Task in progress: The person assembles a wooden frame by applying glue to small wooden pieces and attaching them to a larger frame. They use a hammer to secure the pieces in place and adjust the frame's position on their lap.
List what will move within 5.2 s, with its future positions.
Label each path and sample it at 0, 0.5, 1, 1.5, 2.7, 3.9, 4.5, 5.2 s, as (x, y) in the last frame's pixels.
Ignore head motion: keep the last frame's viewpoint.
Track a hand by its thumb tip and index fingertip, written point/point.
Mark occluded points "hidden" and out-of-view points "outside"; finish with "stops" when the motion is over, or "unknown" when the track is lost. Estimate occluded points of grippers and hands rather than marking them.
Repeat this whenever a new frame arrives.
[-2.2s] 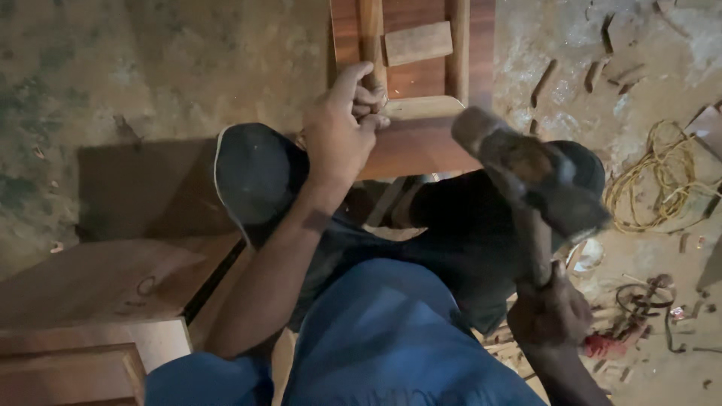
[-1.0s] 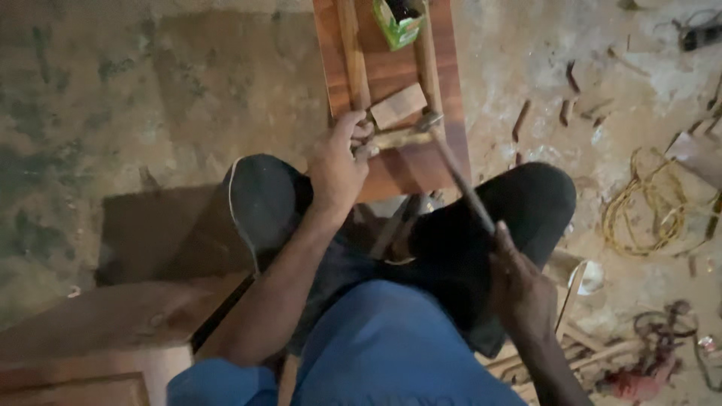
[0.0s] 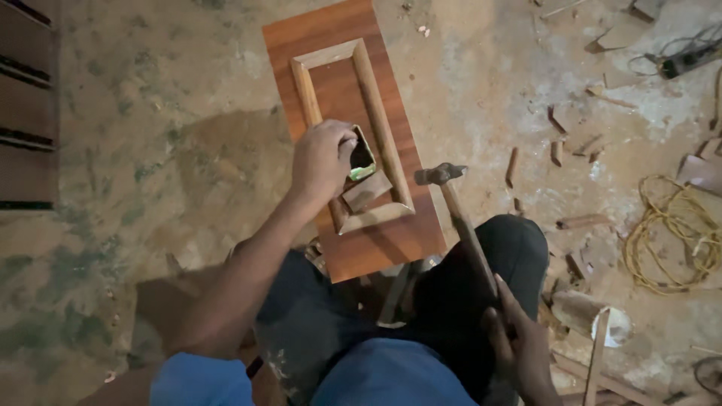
wooden-handled hammer: (467, 235) (463, 224) (464, 212) (449, 112) (384, 53) (414, 64) (393, 50) (386, 62)
left hand: (353, 140)/(353, 138) (330, 106)/(334, 107) (327, 81)/(328, 76) (339, 34)/(337, 32) (331, 43)/(333, 38) (305, 26)/(305, 20) (333, 50)/(324, 44) (334, 53)/(326, 46)
right hand: (491, 313)/(501, 277) (487, 296)/(495, 262) (486, 280)/(491, 251) (461, 193)/(463, 185) (432, 121)/(435, 84) (451, 143)/(459, 105) (432, 115)/(432, 74) (433, 129)/(428, 94)

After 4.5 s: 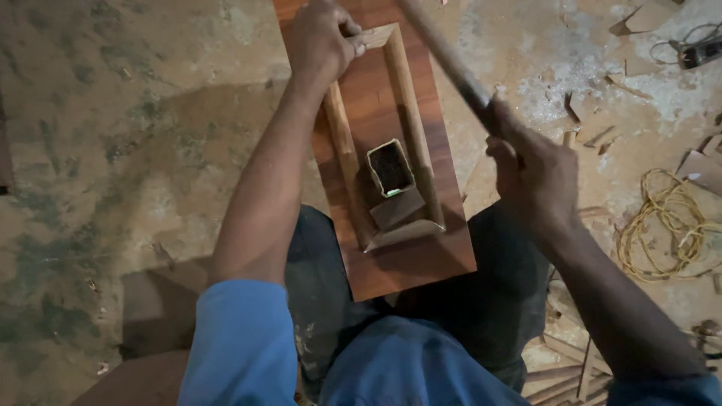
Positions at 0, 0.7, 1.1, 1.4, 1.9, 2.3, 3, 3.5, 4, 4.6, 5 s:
wooden-handled hammer: (453, 65) (437, 75) (466, 63) (442, 70) (473, 100) (505, 108) (511, 114) (500, 114) (450, 98) (403, 77) (402, 76)
left hand: (361, 43)/(352, 36) (361, 46)/(353, 38) (360, 48)/(353, 39) (358, 46)/(352, 37) (357, 49)/(356, 50) (385, 106)/(380, 92) (346, 74)/(347, 70) (317, 41)/(313, 23) (326, 44)/(315, 21) stops
right hand: (493, 147)/(501, 101) (486, 156)/(486, 118) (498, 146)/(503, 105) (486, 154)/(488, 113) (503, 182)/(509, 143) (522, 201)/(539, 166) (525, 203)/(545, 169) (524, 203)/(540, 171) (484, 182)/(490, 167) (458, 152)/(458, 110) (456, 150)/(457, 110)

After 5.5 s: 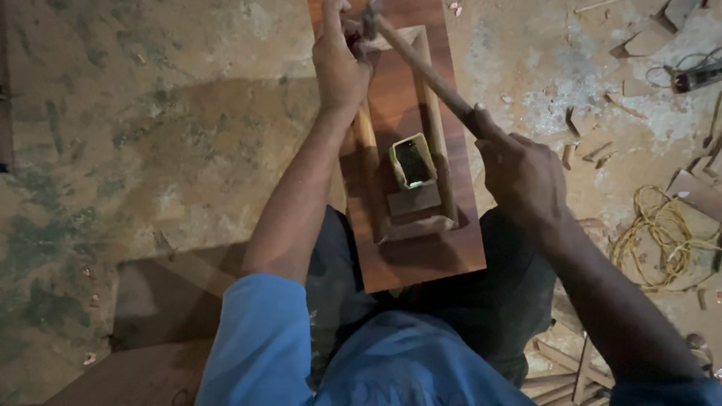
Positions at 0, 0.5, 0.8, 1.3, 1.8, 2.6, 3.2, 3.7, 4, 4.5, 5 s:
wooden-handled hammer: (429, 74) (446, 59) (441, 73) (433, 74) (460, 75) (475, 76) (600, 200) hidden hidden hidden hidden
left hand: (360, 36)/(348, 4) (355, 30)/outside (341, 41)/outside (351, 39)/(345, 11) (351, 35)/(346, 11) (351, 43)/(347, 27) (353, 44)/(352, 36) (381, 168)/(394, 150) (418, 272)/(408, 243) (414, 297)/(406, 272) (400, 295)/(389, 272)
right hand: (484, 147)/(485, 108) (491, 144)/(494, 104) (488, 149)/(491, 107) (485, 143)/(484, 104) (502, 131)/(495, 115) (489, 147)/(494, 108) (585, 253)/(591, 251) (517, 302)/(517, 312) (531, 293)/(528, 299) (508, 267)/(503, 245) (476, 272)/(463, 241)

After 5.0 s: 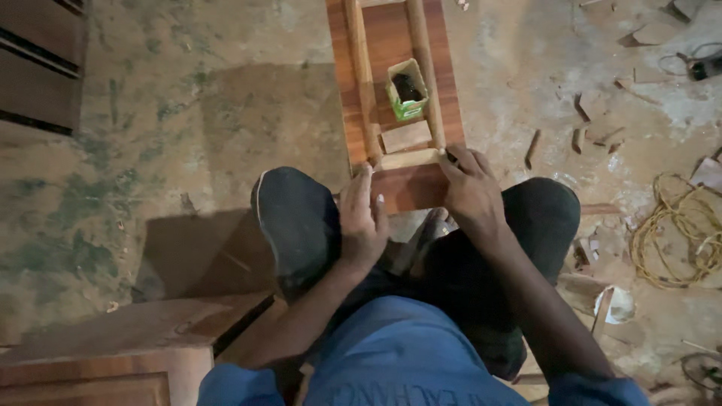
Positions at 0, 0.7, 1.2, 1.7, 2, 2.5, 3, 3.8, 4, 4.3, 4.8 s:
green cardboard nail box: (407, 89) (407, 89) (407, 89) (407, 89) (407, 89) (407, 89) (407, 89) (407, 89) (407, 89) (398, 82) (578, 107)
small rectangular wood block: (406, 136) (406, 136) (406, 136) (406, 136) (406, 136) (406, 136) (406, 136) (406, 136) (405, 132) (437, 113) (628, 135)
wooden drawer with framed reddish front panel: (395, 79) (399, 88) (401, 89) (400, 91) (398, 90) (398, 99) (397, 103) (395, 74) (395, 84) stops
left hand: (380, 196)/(368, 167) (358, 191)/(342, 168) (361, 192)/(334, 168) (362, 190)/(335, 169) (364, 194)/(335, 169) (364, 183)/(344, 169) (369, 176)/(357, 161) (371, 163)/(349, 135) (388, 133)/(364, 90) (413, 105)/(403, 89) (561, 142)/(566, 128)
right hand: (455, 185)/(442, 153) (405, 189)/(394, 175) (383, 197)/(373, 177) (367, 179)/(370, 166) (373, 177)/(376, 163) (432, 152)/(437, 143) (438, 152)/(447, 148) (412, 143)/(410, 112) (411, 145)/(414, 122) (448, 130)/(454, 116) (619, 164)/(625, 157)

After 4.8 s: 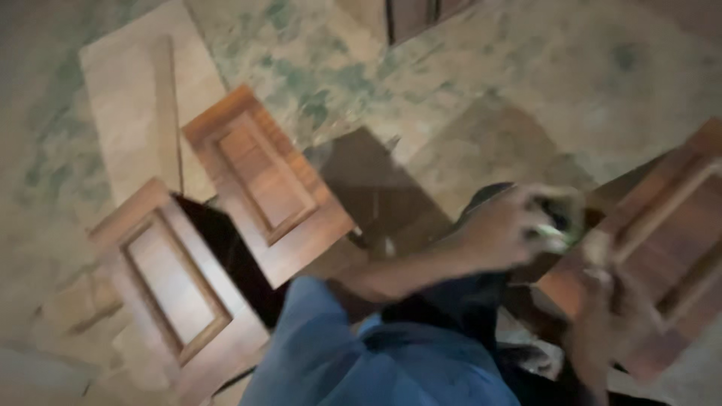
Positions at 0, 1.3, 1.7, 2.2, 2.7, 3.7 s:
wooden drawer with framed reddish front panel: (666, 248) (416, 186) (415, 164) (407, 171) stops
left hand: (539, 240)/(543, 231) (377, 183)/(356, 180) (385, 170)/(376, 174) (381, 174)/(371, 176) stops
right hand: (588, 270)/(594, 266) (506, 253)/(509, 252) (436, 202)/(438, 191) (410, 182)/(410, 173) (412, 182)/(417, 177) (432, 185)/(431, 184)

